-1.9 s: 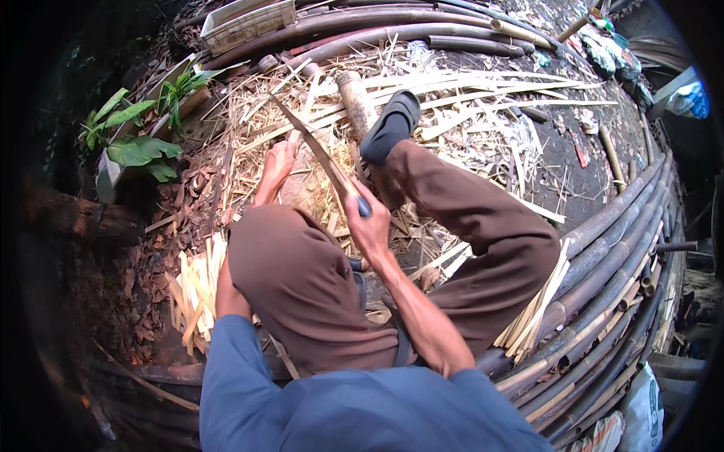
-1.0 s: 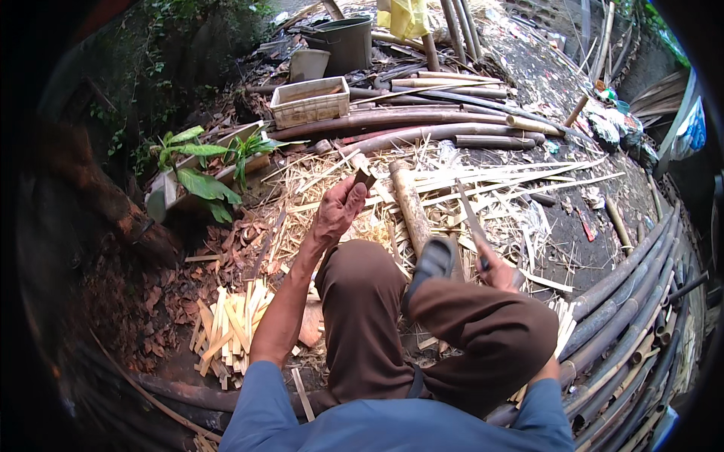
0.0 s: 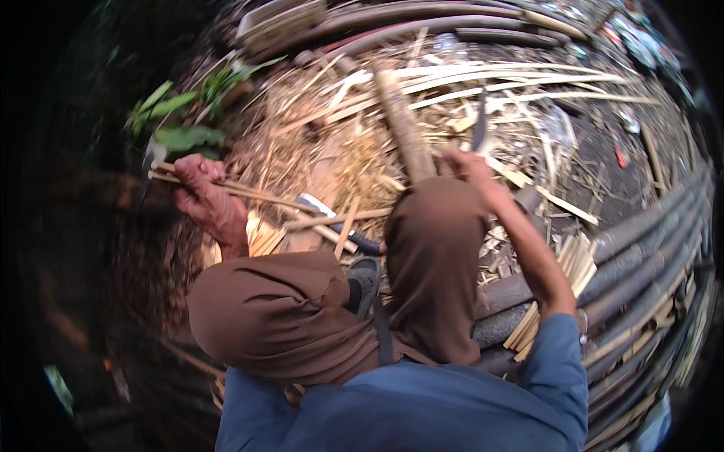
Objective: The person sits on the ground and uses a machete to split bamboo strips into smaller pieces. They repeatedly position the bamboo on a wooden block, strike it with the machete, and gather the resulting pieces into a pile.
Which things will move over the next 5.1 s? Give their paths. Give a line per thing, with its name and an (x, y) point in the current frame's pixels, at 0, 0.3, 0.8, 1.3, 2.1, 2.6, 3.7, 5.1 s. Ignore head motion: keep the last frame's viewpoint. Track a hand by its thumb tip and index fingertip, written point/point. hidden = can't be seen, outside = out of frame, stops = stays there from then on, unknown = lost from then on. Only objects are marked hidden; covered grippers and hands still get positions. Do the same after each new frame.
black-handled machete: (331, 219) (331, 219) (331, 219) (331, 219) (331, 219) (336, 223) (322, 185) (284, 170)
flat pale bamboo strip: (347, 226) (347, 226) (347, 226) (337, 230) (233, 241) (241, 242) (255, 212) (278, 196)
split brown bamboo piece: (232, 188) (242, 179) hidden hidden (300, 296) (300, 296) hidden hidden
tan bamboo strip: (337, 218) (337, 218) (337, 218) (337, 218) (277, 233) hidden hidden hidden
long pale bamboo strip: (322, 229) (322, 229) (322, 229) (322, 229) (286, 224) (282, 251) hidden hidden
left hand: (179, 163)/(200, 168) (260, 174)/(256, 183) (335, 268)/(326, 267) (340, 266)/(333, 263) (255, 259)/(243, 262) (272, 245)/(268, 245) (240, 209)/(236, 202) (271, 194)/(288, 197)
right hand: (443, 160)/(439, 150) (422, 108)/(429, 108) (376, 223)/(370, 215) (378, 225)/(376, 216) (314, 262)/(309, 251) (368, 251)/(368, 226) (342, 231)/(352, 221) (300, 201)/(300, 190)

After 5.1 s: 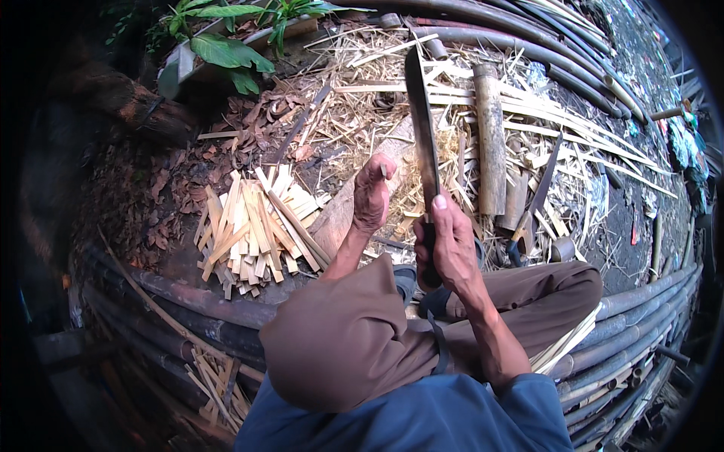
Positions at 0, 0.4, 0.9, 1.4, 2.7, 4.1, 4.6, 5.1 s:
black-handled machete: (425, 153) (410, 157) (410, 161) (409, 162) (336, 203) (457, 161) (426, 156) (426, 161)
flat pale bamboo strip: (382, 172) (400, 182) (400, 183) (405, 185) (346, 184) (375, 154) (412, 173) (412, 175)
left hand: (376, 166)/(389, 175) (391, 177)/(402, 182) (389, 178)/(403, 182) (402, 177)/(410, 184) (293, 185)/(310, 196) (365, 136)/(375, 152) (400, 165)/(415, 176) (403, 165)/(416, 183)
right hand: (438, 200)/(422, 179) (426, 201)/(412, 223) (426, 202)/(409, 216) (425, 209)/(413, 191) (372, 226)/(375, 237) (463, 194)/(450, 180) (445, 190)/(424, 213) (443, 193)/(425, 214)

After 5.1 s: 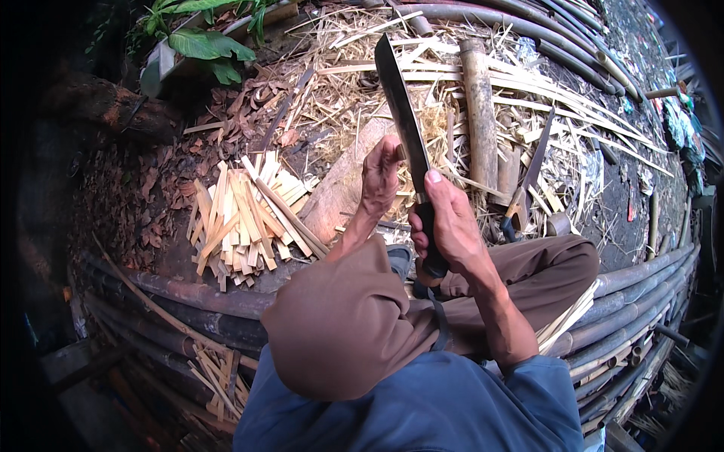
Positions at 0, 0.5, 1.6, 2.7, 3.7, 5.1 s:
black-handled machete: (411, 138) (399, 126) (375, 134) (367, 116) (387, 138) (384, 180)
flat pale bamboo strip: (398, 153) (396, 154) (380, 161) (369, 122) (397, 110) (338, 136)
left hand: (388, 144)/(403, 161) (388, 143)/(402, 156) (356, 162)/(372, 139) (383, 90)/(360, 95) (359, 77)/(376, 69) (285, 82)/(301, 94)
right hand: (429, 171)/(412, 193) (418, 179)/(408, 156) (404, 186)/(400, 164) (394, 158)/(400, 144) (395, 179)/(396, 174) (406, 216)/(410, 210)

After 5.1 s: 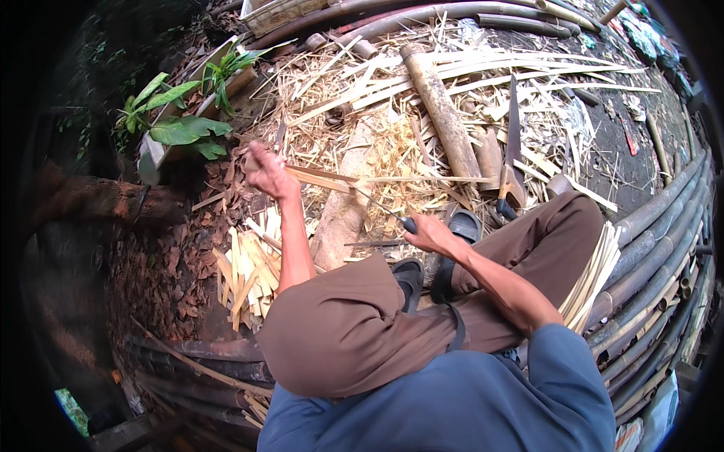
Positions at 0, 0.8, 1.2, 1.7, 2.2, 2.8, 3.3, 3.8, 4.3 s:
black-handled machete: (376, 203) (340, 224) (372, 213) (390, 206) (398, 229) (389, 216) (384, 209) (402, 228) (375, 227)
flat pale bamboo strip: (315, 177) (306, 204) (314, 196) (313, 194) (303, 178) (326, 169) (340, 223) (328, 232) (329, 234)
left hand: (255, 147)/(273, 151) (267, 208)/(264, 200) (276, 199)/(273, 191) (273, 196)/(271, 190) (244, 155)/(261, 152) (356, 194)/(362, 190) (329, 245)/(334, 241) (311, 263)/(315, 261) (308, 254)/(309, 265)
right hand: (405, 230)/(409, 223) (377, 243)/(387, 245) (388, 234)/(399, 234) (404, 226)/(411, 230) (367, 202)/(371, 182) (379, 208)/(378, 216) (408, 241)/(414, 227) (413, 244)/(431, 242) (405, 247)/(415, 238)

